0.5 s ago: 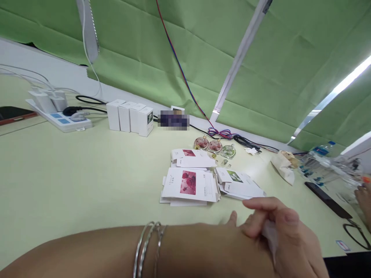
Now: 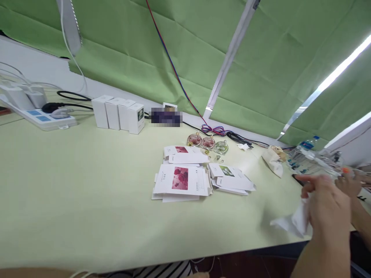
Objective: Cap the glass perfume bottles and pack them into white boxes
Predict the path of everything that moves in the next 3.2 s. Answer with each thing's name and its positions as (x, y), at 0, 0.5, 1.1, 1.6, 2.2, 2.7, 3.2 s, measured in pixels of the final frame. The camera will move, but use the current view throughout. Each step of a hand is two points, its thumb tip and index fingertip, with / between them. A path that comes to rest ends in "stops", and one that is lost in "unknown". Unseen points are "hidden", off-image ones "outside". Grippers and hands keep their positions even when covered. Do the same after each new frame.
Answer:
white tissue: (294, 221) (273, 208) (270, 204) stops
white carton with rose picture: (185, 153) (185, 153) (183, 154) (188, 139) (222, 230) (187, 218) (169, 202)
white carton with rose picture: (181, 179) (181, 179) (181, 179) (181, 179) (183, 179) (156, 180) (143, 158)
plain white cardboard insert: hidden hidden hidden (179, 161) (180, 152) (157, 152) (148, 140)
plain white cardboard insert: (180, 198) (180, 198) (180, 198) (180, 198) (160, 192) (174, 182) (153, 174)
right hand: (323, 176)/(299, 184) (248, 170)/(245, 168) (195, 156)/(196, 150) (213, 155)/(209, 148) (251, 246)/(244, 237) (217, 227)/(207, 221) (195, 216)/(187, 208)

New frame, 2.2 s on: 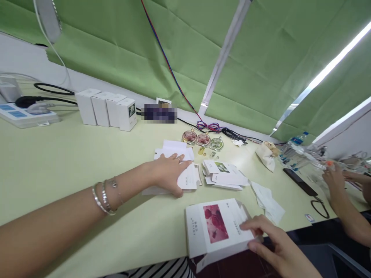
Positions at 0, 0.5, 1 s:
white carton with rose picture: (219, 226) (184, 216) (165, 201)
white carton with rose picture: (179, 177) (150, 179) (136, 156)
plain white cardboard insert: (176, 150) (151, 150) (141, 137)
plain white cardboard insert: (155, 191) (169, 181) (147, 173)
left hand: (182, 197)/(191, 162) (145, 193)/(159, 160) (133, 168)/(147, 145)
right hand: (247, 239)/(240, 231) (213, 223)/(204, 217) (192, 214)/(183, 206)

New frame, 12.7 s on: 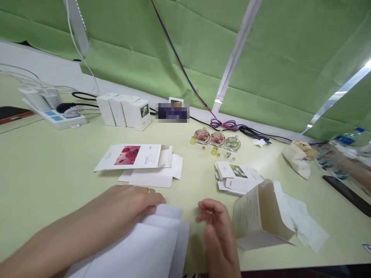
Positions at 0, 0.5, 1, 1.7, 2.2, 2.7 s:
plain white cardboard insert: hidden (139, 249) (151, 255) (157, 229) (163, 226) (161, 222)
right hand: (207, 223)/(202, 204) (154, 265)/(167, 215) (178, 228)/(183, 200) outside/(172, 248) (178, 262)/(176, 203) (170, 248)/(175, 206)

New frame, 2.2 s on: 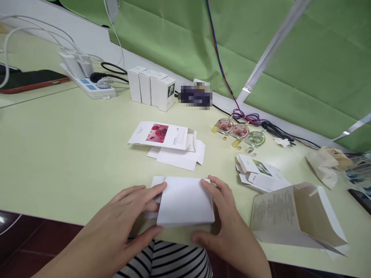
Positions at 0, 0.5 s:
left hand: (155, 215)/(163, 186) (154, 205)/(157, 178)
right hand: (196, 233)/(199, 184) (192, 221)/(197, 186)

